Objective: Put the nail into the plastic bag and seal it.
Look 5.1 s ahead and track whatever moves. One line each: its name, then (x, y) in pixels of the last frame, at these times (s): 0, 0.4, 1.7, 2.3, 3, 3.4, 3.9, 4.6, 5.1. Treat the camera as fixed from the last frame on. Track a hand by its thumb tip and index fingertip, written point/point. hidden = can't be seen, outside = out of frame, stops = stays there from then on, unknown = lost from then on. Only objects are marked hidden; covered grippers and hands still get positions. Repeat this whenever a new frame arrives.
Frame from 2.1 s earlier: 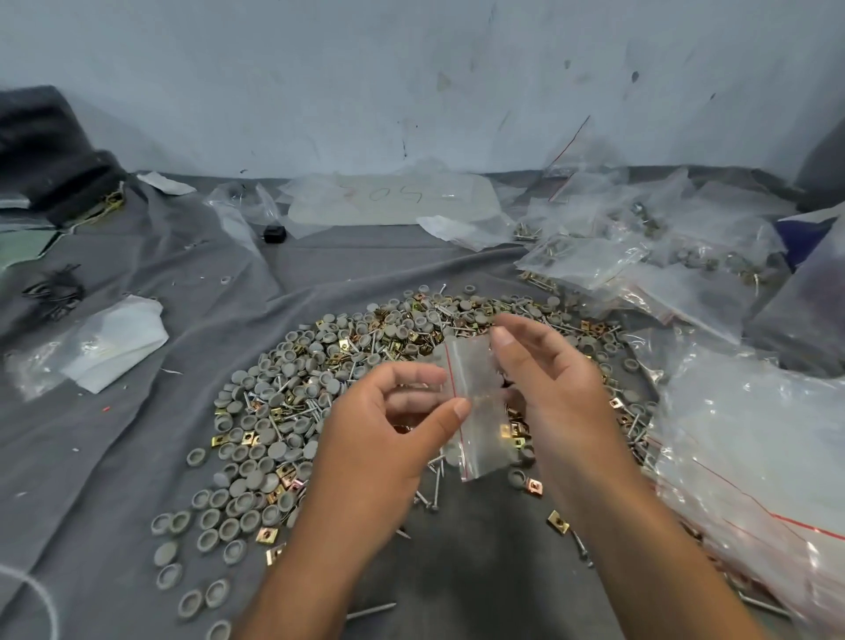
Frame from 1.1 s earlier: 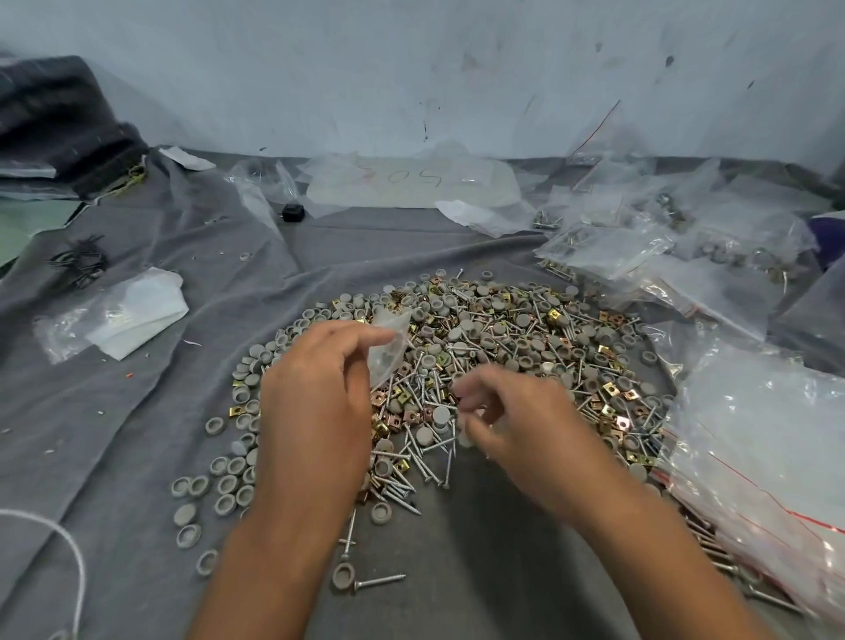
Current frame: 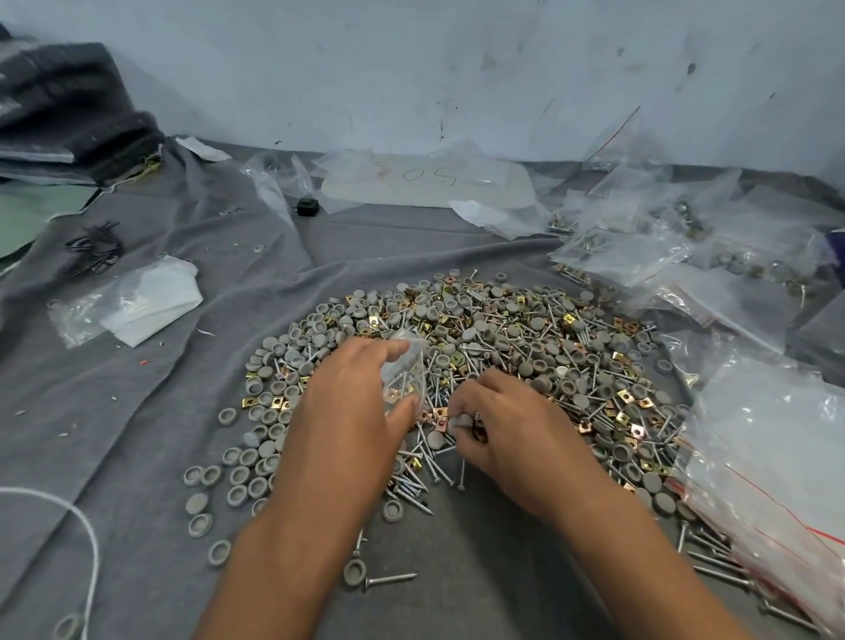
small clear zip bag with red seal: (403, 369) (404, 367) (430, 378) (426, 378) (428, 376) (429, 382) (423, 385) (425, 384) (430, 381)
gray plastic caps: (461, 422) (460, 424) (464, 371) hidden hidden hidden hidden hidden hidden
gray plastic caps: hidden hidden hidden (475, 389) (486, 378) (471, 347) (442, 377) hidden hidden
left hand: (423, 393)/(412, 337) (422, 392)/(413, 336) (454, 410)/(443, 353) (452, 400)/(440, 343) (452, 404)/(442, 344) (455, 408)/(446, 348) (451, 403)/(446, 363) (453, 406)/(439, 341) (458, 411)/(445, 348)
right hand: (452, 421)/(449, 416) (442, 420)/(453, 416) (454, 379)/(456, 340) (467, 399)/(463, 369) (487, 387)/(482, 379) (457, 363)/(457, 342) (444, 378)/(432, 336) (530, 375)/(532, 364) (550, 389)/(546, 390)

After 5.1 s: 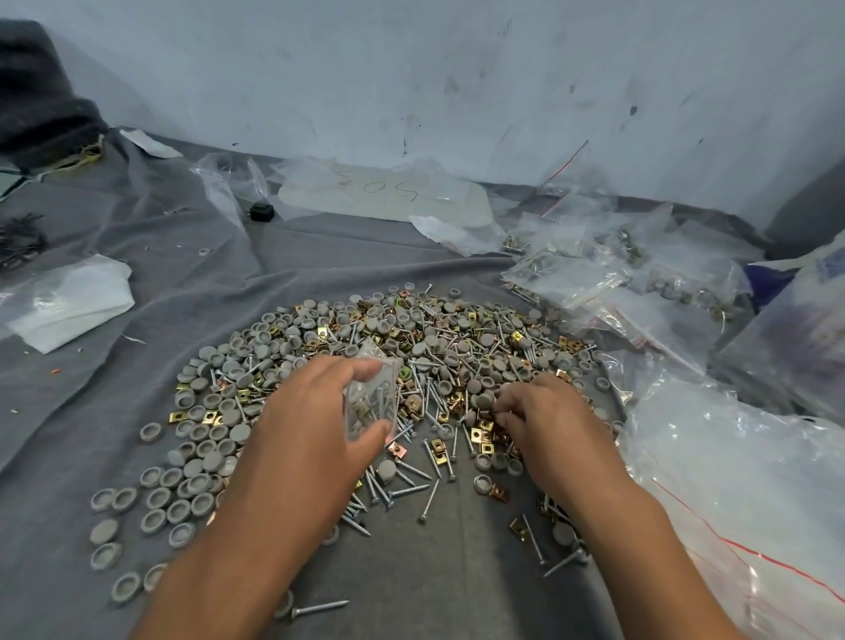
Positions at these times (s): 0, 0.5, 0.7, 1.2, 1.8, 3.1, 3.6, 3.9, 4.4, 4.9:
small clear zip bag with red seal: (372, 396) (378, 399) (389, 400) (343, 346) (371, 390) (384, 407) (376, 400) (372, 404) (364, 395) (367, 399)
silver nails: hidden hidden hidden hidden (527, 394) (424, 374) (416, 359) hidden hidden hidden
left hand: (400, 428)/(389, 363) (406, 429)/(398, 365) (416, 433)/(406, 366) (373, 382)/(346, 316) (401, 414)/(387, 349) (414, 445)/(407, 369) (399, 447)/(398, 369) (396, 446)/(398, 367) (387, 447)/(382, 370) (391, 446)/(390, 369)
right hand: (495, 405)/(492, 406) (498, 372)/(497, 371) (437, 376)/(437, 369) (515, 429)/(513, 414) (520, 401)/(511, 395) (404, 373)/(414, 368) (436, 353)/(430, 337) (395, 379)/(397, 356) (398, 482)/(392, 449) (420, 461)/(418, 448)

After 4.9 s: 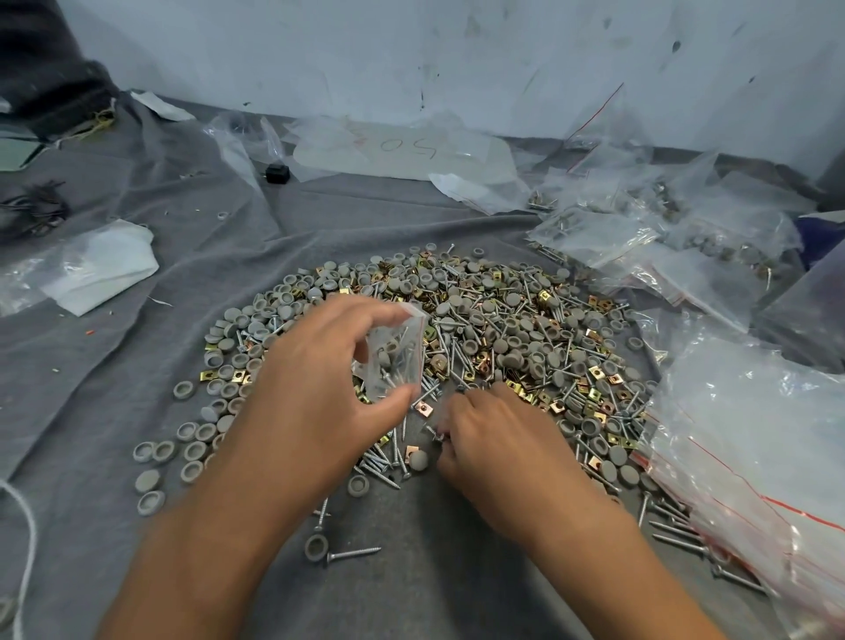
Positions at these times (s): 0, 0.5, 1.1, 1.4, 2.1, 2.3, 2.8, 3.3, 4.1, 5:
small clear zip bag with red seal: (395, 354) (400, 359) (422, 365) (417, 368) (365, 295) (387, 342) (392, 350) (402, 353) (388, 346) (404, 364)
silver nails: (436, 434) (474, 345) (465, 324) (430, 348) hidden hidden hidden hidden hidden hidden
brass square clip: hidden (466, 409) (466, 409) (466, 409) (466, 409) (467, 408) (457, 384) (440, 347) hidden hidden
brass square clip: hidden hidden hidden hidden hidden hidden hidden hidden (439, 374) (420, 333)
left hand: (420, 401)/(417, 324) (430, 396)/(425, 321) (455, 402)/(450, 323) (451, 398)/(447, 329) (395, 322)/(371, 247) (414, 357)/(405, 289) (424, 374)/(416, 303) (432, 387)/(423, 317) (421, 370)/(409, 301) (419, 345)/(411, 358)
right hand: (447, 418)/(445, 406) (474, 351)/(455, 336) (475, 337)/(472, 306) (438, 358)/(441, 326) (473, 373)/(465, 360) (455, 415)/(451, 391) (462, 408)/(465, 398) (423, 355)/(441, 324) (444, 373)/(437, 362) (444, 323)/(438, 308)

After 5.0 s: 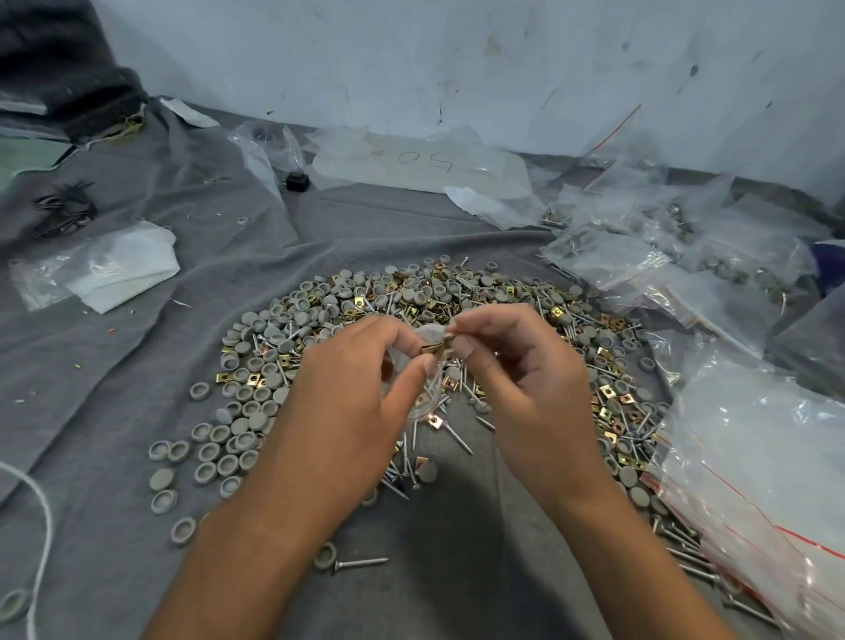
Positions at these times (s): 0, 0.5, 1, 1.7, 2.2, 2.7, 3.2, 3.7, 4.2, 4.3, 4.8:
small clear zip bag with red seal: (420, 376) (415, 371) (404, 369) (404, 361) (403, 359) (405, 358) (406, 360) (410, 371) (430, 350) (440, 339) (432, 390)
brass square clip: (437, 346) (469, 319) hidden hidden hidden hidden hidden hidden hidden hidden hidden
brass square clip: hidden hidden hidden hidden (485, 362) (457, 379) (469, 349) hidden hidden hidden hidden
left hand: (436, 358)/(427, 371) (429, 350)/(424, 366) (437, 387)/(433, 341) (424, 378)/(425, 328) (424, 378)/(424, 326) (426, 380)/(428, 327) (424, 383)/(427, 331) (434, 390)/(437, 340) (423, 369)/(447, 330) (426, 341)/(434, 305) (428, 332)/(403, 290)
right hand: (461, 337)/(457, 323) (473, 324)/(475, 313) (430, 359)/(428, 347) (477, 395)/(475, 382) (497, 364)/(488, 357) (448, 381)/(444, 362) (477, 339)/(468, 344) (428, 359)/(437, 342) (486, 330)/(482, 328) (507, 316)/(497, 310) (502, 335)/(525, 303)

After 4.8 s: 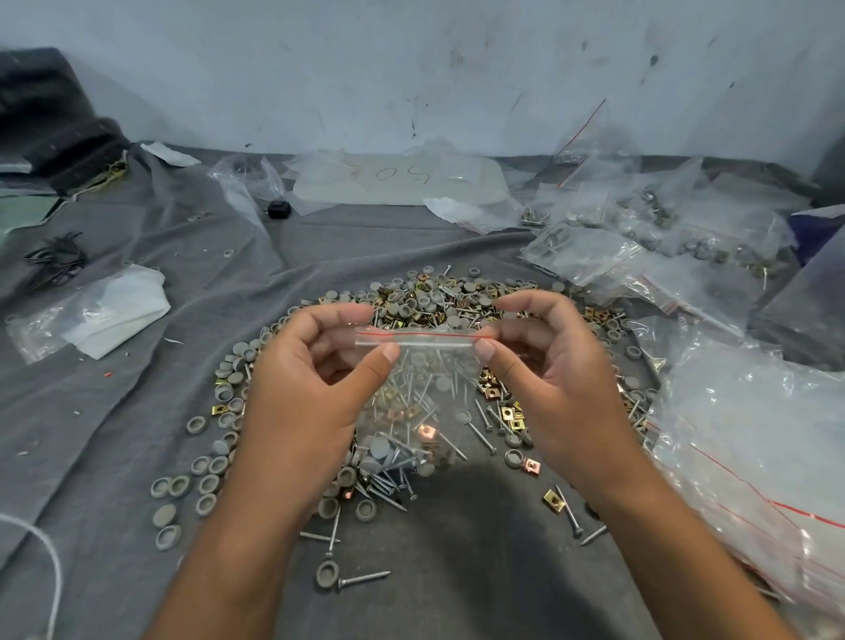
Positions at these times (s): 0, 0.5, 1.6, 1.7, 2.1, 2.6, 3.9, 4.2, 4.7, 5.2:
small clear zip bag with red seal: (412, 402) (407, 409) (436, 403) (437, 403) (446, 396) (447, 403) stops
left hand: (400, 348)/(374, 309) (418, 357)/(392, 309) (419, 367)/(387, 321) (418, 370)/(387, 322) (412, 364)/(382, 322) (430, 373)/(387, 327) (428, 374)/(405, 326) (435, 379)/(410, 329) (446, 376)/(413, 338) (436, 379)/(402, 340)
right hand: (477, 342)/(495, 309) (452, 354)/(472, 312) (446, 363)/(467, 304) (446, 360)/(467, 305) (464, 346)/(480, 303) (448, 360)/(478, 295) (473, 365)/(495, 303) (471, 365)/(489, 304) (448, 377)/(475, 308) (453, 367)/(485, 313)

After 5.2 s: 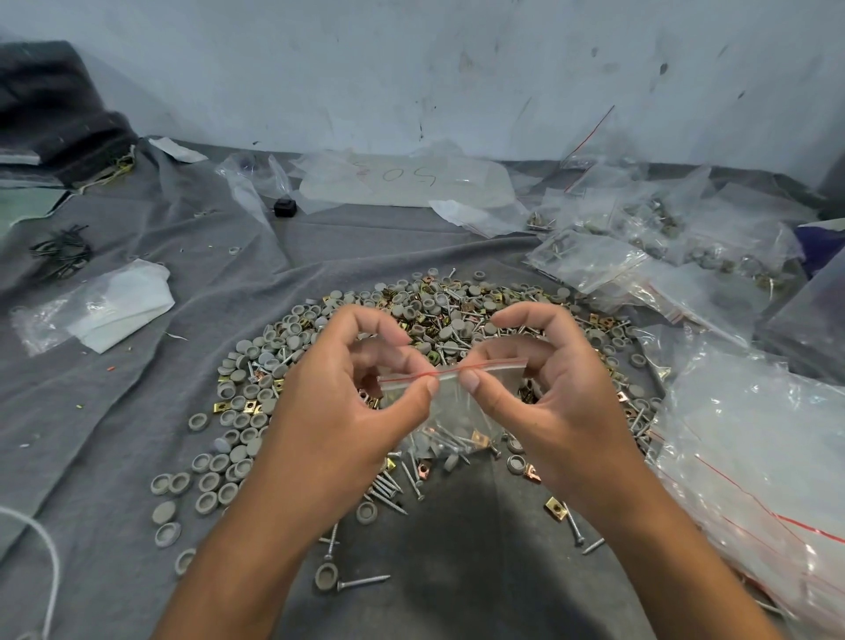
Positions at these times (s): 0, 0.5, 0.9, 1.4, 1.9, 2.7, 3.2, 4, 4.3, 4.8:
small clear zip bag with red seal: (452, 414) (453, 409) (456, 412) (566, 185) (588, 260) stops
empty clear zip bag with red seal: hidden hidden hidden hidden outside outside (818, 408) (418, 336) (426, 353) (425, 363)
left hand: (442, 383)/(408, 343) (430, 368)/(376, 339) (430, 381)/(380, 360) (398, 328)/(370, 286) (403, 334)/(378, 291) (445, 350)/(422, 297) (497, 358)/(477, 320) (353, 323)/(338, 328) (364, 326)/(309, 306) (386, 359)/(383, 353)
right hand: (459, 372)/(492, 317) (483, 365)/(516, 308) (473, 378)/(490, 336) (600, 125)/(610, 113) (696, 304)/(714, 305) (771, 492)/(787, 435) (806, 334)/(740, 346) (515, 329)/(473, 349) (485, 355)/(469, 356) (457, 378)/(481, 369)

